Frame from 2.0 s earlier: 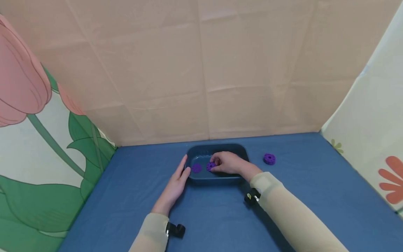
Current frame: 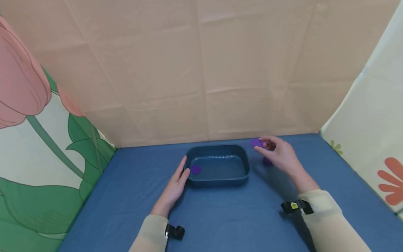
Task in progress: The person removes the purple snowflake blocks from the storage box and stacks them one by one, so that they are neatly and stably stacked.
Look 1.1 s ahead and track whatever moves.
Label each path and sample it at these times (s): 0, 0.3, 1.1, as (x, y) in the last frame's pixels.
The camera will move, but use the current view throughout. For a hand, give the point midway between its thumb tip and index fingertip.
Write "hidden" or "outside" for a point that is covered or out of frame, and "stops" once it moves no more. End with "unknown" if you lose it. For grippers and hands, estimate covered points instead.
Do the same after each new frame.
purple snowflake block: hidden (265, 146) (269, 155)

